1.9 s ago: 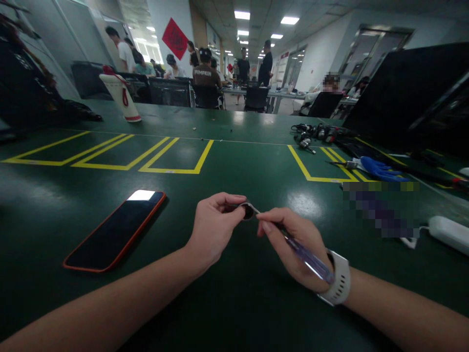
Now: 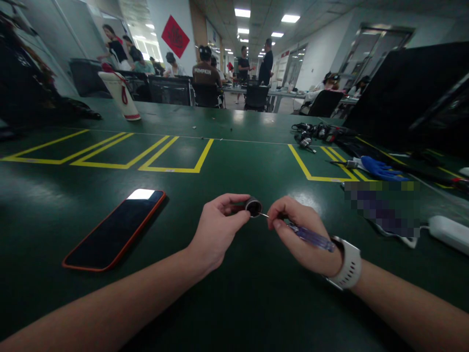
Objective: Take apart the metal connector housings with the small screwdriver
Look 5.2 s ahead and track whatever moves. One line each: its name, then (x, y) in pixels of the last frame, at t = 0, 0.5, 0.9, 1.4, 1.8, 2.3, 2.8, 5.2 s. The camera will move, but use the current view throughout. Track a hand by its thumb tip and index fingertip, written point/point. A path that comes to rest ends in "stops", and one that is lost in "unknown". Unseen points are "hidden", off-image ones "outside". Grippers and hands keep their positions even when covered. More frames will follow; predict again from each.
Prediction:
small purple-handled screwdriver: (298, 231) (294, 233) (290, 244) (291, 247) (292, 251) (292, 253) (296, 247) (340, 151)
round metal connector housing: (253, 207) (252, 208) (250, 211) (250, 213) (251, 214) (252, 215) (251, 215) (341, 167)
left hand: (254, 212)/(252, 198) (254, 209)/(252, 197) (253, 209)/(256, 199) (254, 210)/(257, 201) (255, 211)/(258, 202) (256, 212)/(259, 204) (255, 212)/(257, 205) (258, 222)/(265, 206)
right hand: (277, 221)/(271, 226) (275, 222)/(268, 226) (271, 229)/(265, 233) (270, 231)/(264, 235) (271, 233)/(266, 238) (273, 234)/(267, 239) (276, 229)/(268, 235) (328, 151)/(334, 146)

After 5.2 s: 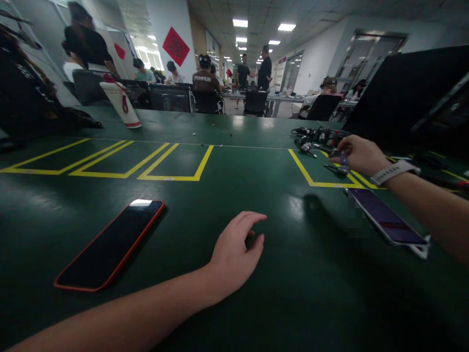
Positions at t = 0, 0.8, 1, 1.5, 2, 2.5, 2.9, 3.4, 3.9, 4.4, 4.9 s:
small purple-handled screwdriver: (343, 157) (324, 234) (326, 253) (325, 271) (318, 256) (322, 266) (312, 241) (318, 254) (312, 245) (307, 239) (303, 238)
round metal connector housing: (334, 154) (249, 221) (253, 236) (254, 240) (254, 239) (255, 239) (257, 244) (257, 239) (254, 231) (254, 236) (254, 236)
left hand: (261, 236)/(268, 218) (267, 238)/(261, 221) (274, 248)/(259, 242) (272, 249)/(261, 245) (274, 250)/(262, 245) (273, 248)/(268, 239) (272, 250)/(266, 244) (273, 246)/(264, 240) (268, 240)/(262, 235) (269, 243)/(263, 239) (268, 243)/(263, 240)
right hand: (331, 157)/(337, 153) (323, 211)/(298, 241) (300, 242)/(294, 253) (299, 257)/(292, 275) (291, 244)/(283, 257) (296, 251)/(285, 266) (293, 237)/(291, 246) (293, 245)/(287, 259) (289, 236)/(284, 245) stops

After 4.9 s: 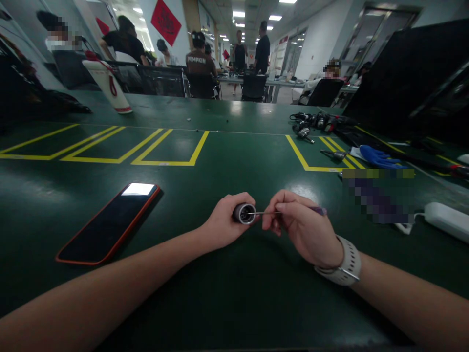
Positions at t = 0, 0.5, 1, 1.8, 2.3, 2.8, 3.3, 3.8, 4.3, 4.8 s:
small purple-handled screwdriver: (290, 211) (293, 213) (297, 217) (305, 218) (302, 217) (303, 215) (302, 217) (301, 223) (293, 240) (297, 239)
round metal connector housing: (245, 213) (244, 212) (247, 214) (250, 213) (253, 213) (248, 203) stops
left hand: (258, 220)/(253, 217) (260, 218)/(254, 214) (263, 226)/(252, 217) (261, 227)/(259, 211) (265, 231)/(264, 214) (261, 216)/(260, 197) (257, 217)/(260, 192) (254, 212)/(259, 191) (253, 205)/(259, 196) (252, 211)/(258, 194)
right hand: (275, 208)/(273, 215) (280, 206)/(275, 214) (276, 212)/(271, 220) (287, 211)/(281, 221) (283, 208)/(277, 216) (284, 205)/(279, 214) (284, 207)/(277, 218) (285, 211)/(275, 222) (279, 231)/(270, 235) (280, 228)/(272, 235)

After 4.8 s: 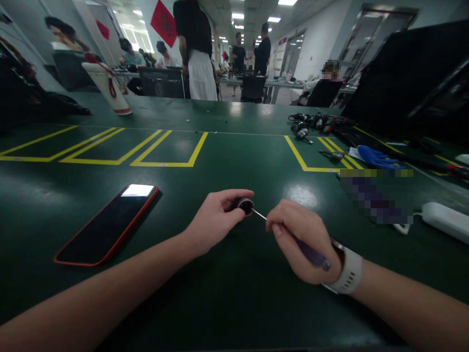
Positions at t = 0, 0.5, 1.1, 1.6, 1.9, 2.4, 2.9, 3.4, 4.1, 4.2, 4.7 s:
small purple-handled screwdriver: (293, 240) (292, 227) (292, 230) (290, 234) (291, 237) (290, 242) (288, 242) (293, 235) (288, 204) (287, 204) (293, 215)
right hand: (276, 229)/(269, 236) (276, 216)/(268, 228) (277, 218)/(265, 226) (276, 225)/(266, 232) (276, 226)/(265, 235) (275, 232)/(266, 238) (274, 232)/(265, 237) (274, 223)/(268, 232) (277, 198)/(274, 202) (278, 198)/(274, 202) (275, 205)/(267, 211)

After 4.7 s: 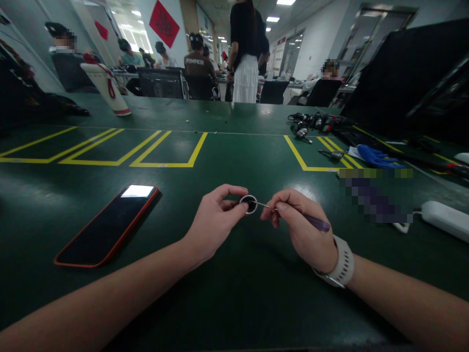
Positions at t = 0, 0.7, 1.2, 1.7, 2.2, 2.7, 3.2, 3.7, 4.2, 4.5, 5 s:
small purple-handled screwdriver: (294, 214) (291, 232) (292, 234) (293, 234) (297, 238) (296, 243) (303, 242) (279, 218) (347, 151) (344, 156) (320, 142)
round metal connector housing: (248, 204) (249, 207) (248, 207) (250, 210) (251, 211) (250, 213) (251, 212) (258, 202) (332, 151) stops
left hand: (251, 204)/(249, 193) (249, 205)/(254, 196) (250, 205)/(255, 197) (251, 207)/(259, 198) (250, 207)/(258, 198) (250, 212)/(259, 204) (250, 213)/(259, 198) (260, 215)/(256, 185) (260, 223)/(263, 200) (260, 223)/(263, 202) (260, 224)/(265, 205)
right hand: (276, 204)/(268, 211) (273, 223)/(264, 230) (276, 223)/(266, 231) (276, 223)/(267, 232) (280, 226)/(271, 236) (278, 231)/(268, 238) (289, 231)/(277, 240) (267, 215)/(260, 214) (331, 156)/(337, 151) (335, 163)/(338, 157) (299, 127)/(301, 122)

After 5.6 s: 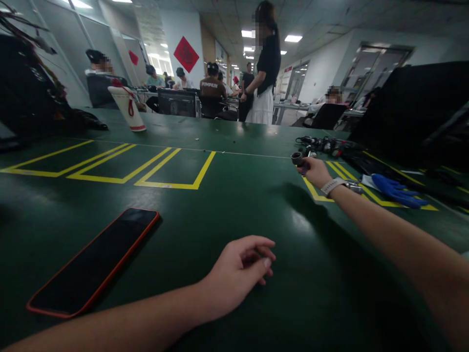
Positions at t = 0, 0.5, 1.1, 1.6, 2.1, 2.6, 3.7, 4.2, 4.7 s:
small purple-handled screwdriver: (308, 155) (266, 234) (294, 254) (291, 263) (287, 252) (284, 247) (289, 248) (291, 253) (293, 255)
round metal connector housing: (298, 158) (242, 235) (235, 232) (241, 237) (239, 237) (239, 236) (242, 240) stops
left hand: (271, 262)/(276, 246) (258, 245)/(260, 216) (255, 239)/(243, 240) (247, 244)/(244, 246) (252, 243)/(245, 246) (254, 243)/(245, 245) (254, 248)/(247, 249) stops
right hand: (296, 169)/(296, 166) (259, 236)/(249, 229) (270, 253)/(270, 252) (268, 262)/(261, 265) (268, 249)/(263, 253) (270, 241)/(265, 247) (275, 243)/(273, 250) (273, 247)/(269, 254) (274, 249)/(270, 257)

